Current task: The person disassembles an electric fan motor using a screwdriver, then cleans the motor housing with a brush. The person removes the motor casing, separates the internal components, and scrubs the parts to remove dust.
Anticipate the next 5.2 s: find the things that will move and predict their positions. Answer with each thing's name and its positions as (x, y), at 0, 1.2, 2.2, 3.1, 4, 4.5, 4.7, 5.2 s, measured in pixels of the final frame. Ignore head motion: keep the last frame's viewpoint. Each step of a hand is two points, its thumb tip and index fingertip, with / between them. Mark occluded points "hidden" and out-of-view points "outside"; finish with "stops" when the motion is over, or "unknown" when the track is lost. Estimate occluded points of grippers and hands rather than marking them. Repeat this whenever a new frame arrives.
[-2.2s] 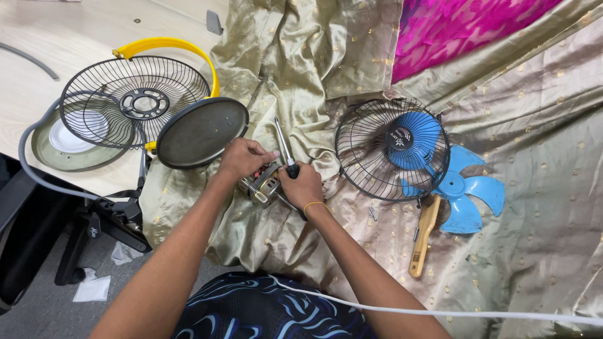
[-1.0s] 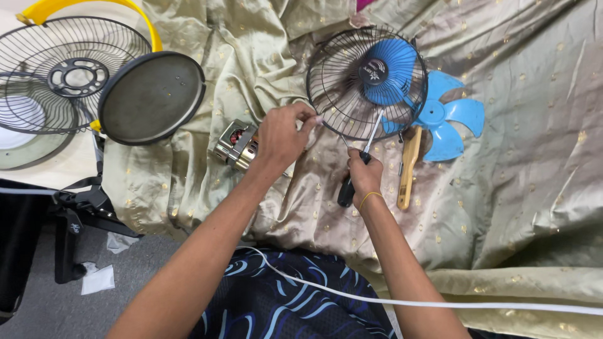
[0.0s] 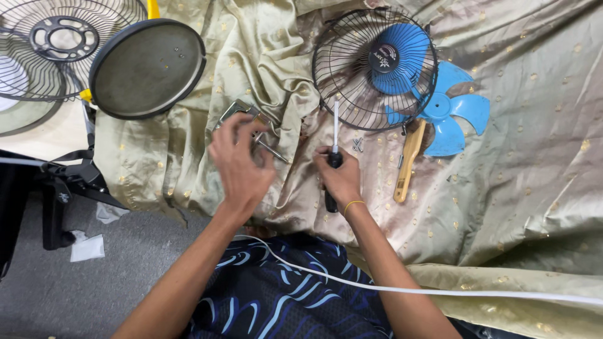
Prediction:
black-handled screwdriver: (334, 157) (292, 160) (279, 164) (283, 147) (289, 146) stops
metal fan motor body: (241, 125) (232, 127) (226, 124) (230, 122) (227, 127) stops
silver rotor with shaft: (269, 150) (257, 155) (250, 156) (252, 157) (249, 148) stops
left hand: (260, 153)/(262, 132) (246, 137)/(230, 104) (241, 141)/(233, 104) (242, 142)/(235, 105) (220, 100)/(218, 90) (233, 101)/(219, 93) (235, 98)/(218, 99) (228, 100)/(225, 85)
right hand: (316, 156)/(318, 156) (288, 168)/(284, 154) (277, 156)/(263, 157) (288, 156)/(281, 140) (293, 160)/(286, 141) (293, 148)/(283, 160) (293, 151)/(294, 164) (298, 147)/(291, 159)

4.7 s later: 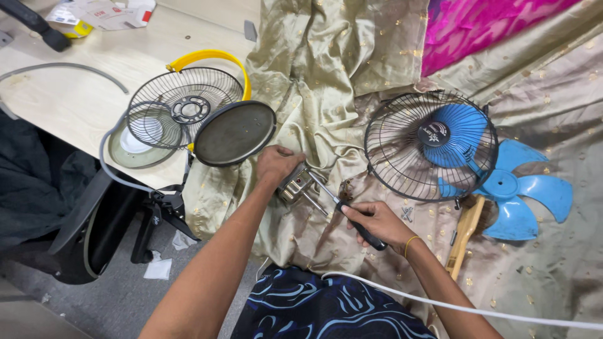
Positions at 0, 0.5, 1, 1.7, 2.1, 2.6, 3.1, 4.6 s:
left hand: (303, 158)/(290, 156) (297, 159)/(297, 147) (297, 151)/(299, 148) (297, 155)/(299, 150) (295, 153)/(298, 149) (295, 153)/(293, 147) (298, 150)/(295, 150) (296, 150)/(297, 154)
right hand: (345, 210)/(344, 222) (350, 208)/(342, 217) (355, 197)/(347, 215) (348, 206)/(341, 206) (346, 209)/(347, 202) (341, 216)/(341, 216) (353, 214)/(345, 201) (351, 206)/(349, 218)

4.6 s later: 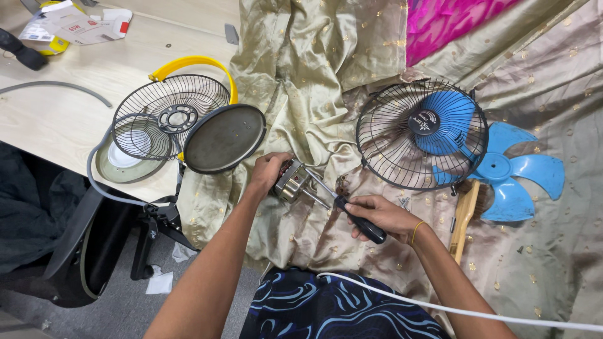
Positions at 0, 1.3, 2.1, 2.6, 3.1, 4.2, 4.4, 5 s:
black-handled screwdriver: (340, 202) (338, 203) (340, 202) (341, 202) (343, 208) (349, 213) stops
silver rotor with shaft: (314, 197) (313, 202) (314, 201) (314, 201) (312, 206) (315, 210) stops
left hand: (288, 155)/(290, 158) (291, 158)/(288, 168) (288, 159)/(290, 164) (287, 158)/(289, 167) (297, 156)/(295, 166) (313, 161)/(309, 166) (315, 161)/(311, 166) (307, 164)/(304, 161)
right hand: (346, 205)/(346, 217) (348, 203)/(334, 212) (354, 208)/(342, 200) (351, 206)/(339, 216) (356, 212)/(347, 212) (357, 221)/(352, 214) stops

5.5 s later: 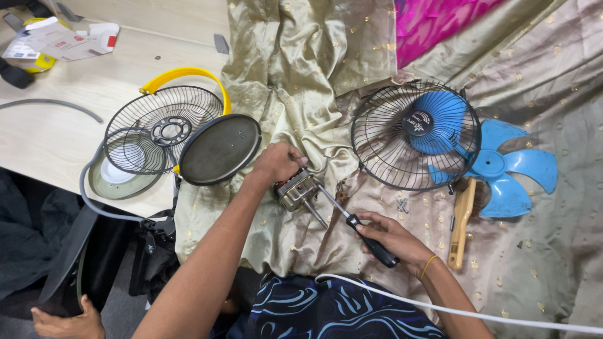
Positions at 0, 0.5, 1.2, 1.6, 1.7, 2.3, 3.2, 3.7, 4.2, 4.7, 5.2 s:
black-handled screwdriver: (351, 219) (364, 215) (347, 179) (323, 174) (324, 174) (326, 171) (322, 172) (324, 171) (322, 172) (324, 172) (331, 175)
left hand: (303, 162)/(298, 163) (305, 167)/(295, 168) (304, 165)/(298, 164) (303, 157)/(297, 159) (302, 156)/(302, 153) (302, 164)/(296, 159) (301, 164)/(294, 161) (291, 164)/(293, 155) (303, 165)/(290, 162) (297, 164)/(294, 164) (293, 174)/(293, 163)
right hand: (358, 228)/(354, 218) (366, 231)/(360, 224) (329, 193)/(337, 195) (305, 185)/(317, 181) (305, 185)/(317, 181) (308, 178)/(316, 174) (307, 181)/(317, 174) (308, 180)/(316, 175) (308, 180)/(317, 174) (309, 180)/(317, 176) (315, 185)/(321, 176)

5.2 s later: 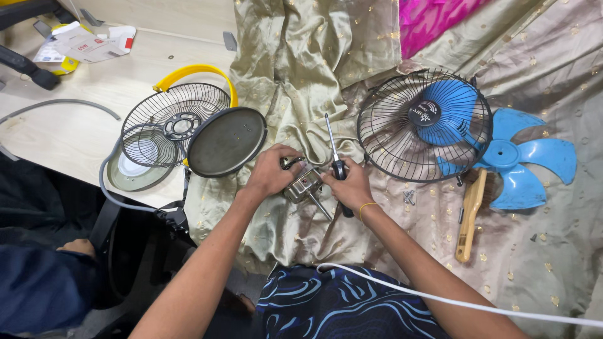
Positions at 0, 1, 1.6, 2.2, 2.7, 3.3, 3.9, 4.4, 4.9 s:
black-handled screwdriver: (338, 167) (453, 213) (452, 215) (318, 171) (332, 179) (360, 185) (342, 205) (344, 198) (357, 193)
metal fan motor body: (301, 183) (316, 188) (316, 188) (300, 183) (303, 187) (325, 183) (311, 191) stops
silver rotor with shaft: (318, 204) (332, 208) (332, 208) hidden hidden (331, 207) (316, 209) (319, 201) (318, 203)
left hand: (300, 165)/(300, 155) (334, 157)/(330, 149) (378, 194)/(386, 181) (279, 183)/(271, 186) (272, 187)/(277, 194) (314, 167)/(325, 176) (296, 169)/(315, 173) (297, 174)/(321, 182) (295, 174)/(315, 182)
right hand: (321, 176)/(328, 167) (433, 209)/(442, 210) (439, 204)/(440, 208) (290, 201)/(321, 170) (298, 200)/(328, 177) (335, 182)/(344, 185) (322, 240)/(337, 188) (324, 214)/(334, 192) (343, 189)/(344, 188)

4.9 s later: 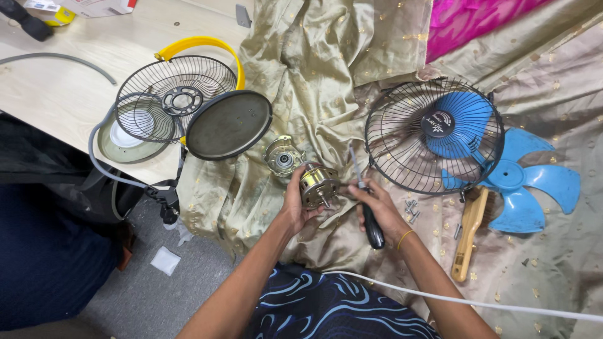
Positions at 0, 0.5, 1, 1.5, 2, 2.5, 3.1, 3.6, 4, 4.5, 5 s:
black-handled screwdriver: (364, 193) (360, 186) (370, 162) (372, 152) (395, 165) (393, 165) (361, 168) (357, 168) (363, 176) (364, 178) (368, 171)
metal fan motor body: (318, 185) (335, 207) (332, 193) (329, 188) (321, 196) (312, 178) (324, 166) (336, 158) (343, 171) stops
silver rotor with shaft: (324, 199) (340, 191) (343, 177) (344, 172) (366, 173) (356, 157) hidden hidden hidden hidden hidden
left hand: (302, 165)/(320, 176) (347, 205)/(332, 200) (346, 196)/(330, 179) (346, 195)/(329, 170) (334, 214)/(328, 184) (313, 164)/(309, 167) (303, 145)/(328, 153) (318, 141)/(333, 148) (336, 157)/(323, 152) (348, 149)/(338, 154) (333, 145)/(345, 166)
right hand: (350, 188)/(350, 185) (350, 183)/(346, 182) (354, 164)/(359, 149) (356, 157)/(360, 144) (378, 167)/(388, 155) (375, 157)/(381, 159) (335, 177)/(346, 164) (324, 173)/(351, 148) (346, 167)/(349, 161) (350, 163)/(354, 164) (340, 174)/(360, 164)

